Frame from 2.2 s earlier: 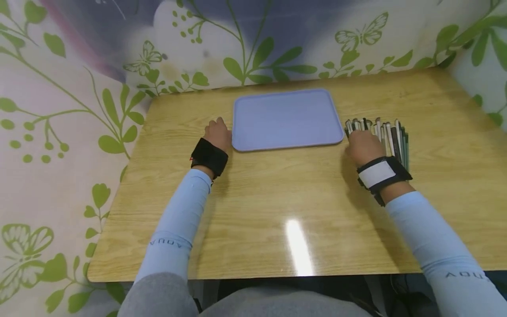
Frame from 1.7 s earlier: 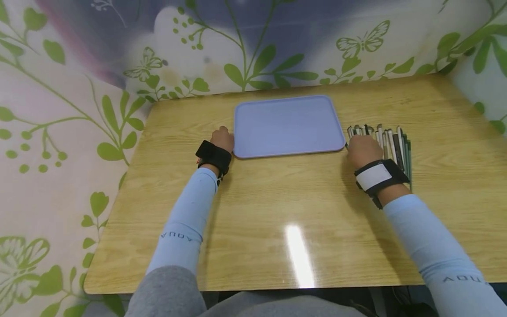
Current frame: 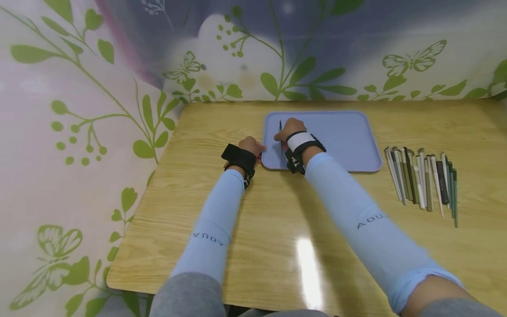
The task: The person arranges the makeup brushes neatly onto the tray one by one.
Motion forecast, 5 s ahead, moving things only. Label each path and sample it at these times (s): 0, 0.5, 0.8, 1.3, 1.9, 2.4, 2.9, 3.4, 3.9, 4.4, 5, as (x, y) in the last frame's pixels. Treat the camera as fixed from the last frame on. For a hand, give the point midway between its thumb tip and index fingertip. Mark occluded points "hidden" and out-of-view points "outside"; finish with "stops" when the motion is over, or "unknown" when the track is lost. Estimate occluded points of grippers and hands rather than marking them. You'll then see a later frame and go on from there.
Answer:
thin dark green makeup brush: (280, 137) (272, 143) stops
slim silver makeup brush: (391, 173) (391, 173) (391, 173) (391, 173) (391, 173) (391, 173) (388, 156) (386, 150) (335, 142) (276, 133) (273, 138)
right hand: (279, 141) (271, 146) (272, 146) (276, 143) (352, 125) (394, 172) (390, 168) (382, 164) unknown

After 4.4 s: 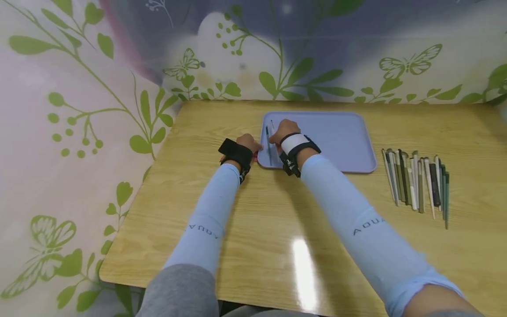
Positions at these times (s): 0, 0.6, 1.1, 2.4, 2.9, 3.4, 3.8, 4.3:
slim silver makeup brush: (273, 132) (270, 137) (269, 143) stops
slim white makeup brush: (389, 175) (389, 175) (389, 175) (389, 175) (389, 175) (381, 156) (380, 154) (349, 126)
right hand: (274, 142) (271, 143) (272, 145) (392, 169) (386, 173) (383, 163) (383, 163) (350, 144)

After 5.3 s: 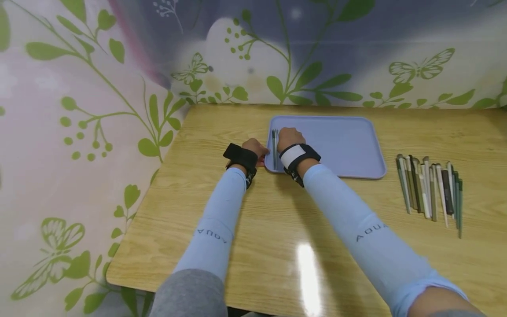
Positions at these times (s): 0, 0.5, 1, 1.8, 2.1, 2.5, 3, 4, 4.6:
gray-green pointed makeup brush: (403, 185) (403, 185) (403, 185) (403, 185) (403, 185) (403, 185) (402, 162) (326, 121) (285, 141)
right hand: (281, 146) (281, 144) (281, 145) (340, 135) (397, 159) (401, 175) (396, 170) (322, 122) (285, 144)

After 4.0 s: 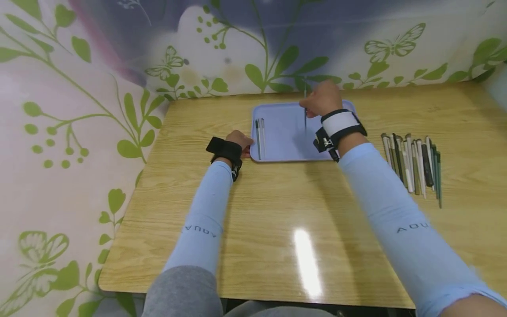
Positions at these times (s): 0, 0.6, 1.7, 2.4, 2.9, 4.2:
gray-green pointed makeup brush: (305, 107) (268, 131) (268, 139) stops
white makeup brush with rounded brown head: (388, 156) (388, 156) (388, 156) (388, 140) (380, 130) (272, 121)
right hand: (302, 109) (268, 134) unknown

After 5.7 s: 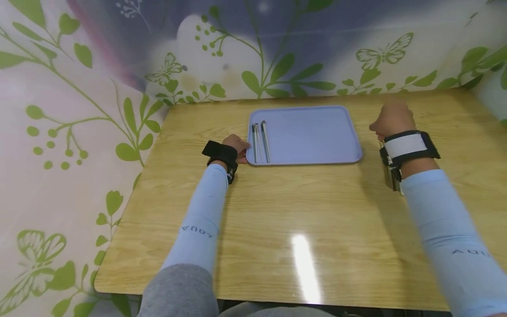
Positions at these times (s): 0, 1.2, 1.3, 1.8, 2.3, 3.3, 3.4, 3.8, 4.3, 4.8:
short olive makeup brush: hidden (373, 135) (372, 129) (294, 119) (269, 129) (270, 141) stops
olive makeup brush with pale tip: (381, 161) (381, 161) (381, 161) (381, 161) (381, 161) (381, 161) (381, 161) (381, 161) (381, 161) (361, 133)
right hand: (367, 134) (367, 149) (363, 143) (293, 116) (269, 126) (273, 133) (276, 129) (363, 133) (388, 156) (380, 153)

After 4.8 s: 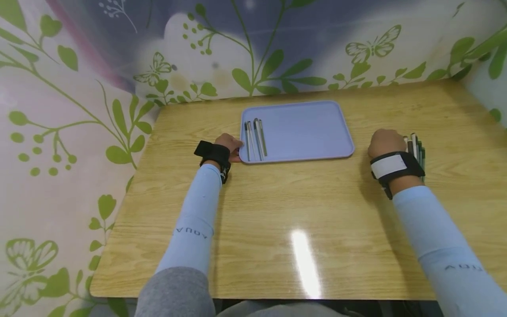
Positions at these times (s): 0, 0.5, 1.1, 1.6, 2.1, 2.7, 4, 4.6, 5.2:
olive makeup brush with pale tip: (349, 127) (333, 107) (270, 131) (265, 137) stops
long black makeup brush: (368, 155) (368, 155) (368, 155) (368, 155) (368, 155) hidden (318, 115) (264, 133) (261, 134)
right hand: (372, 147) (330, 119) (269, 133) (265, 136) (267, 132) (365, 132) (320, 118) (270, 133) (268, 136)

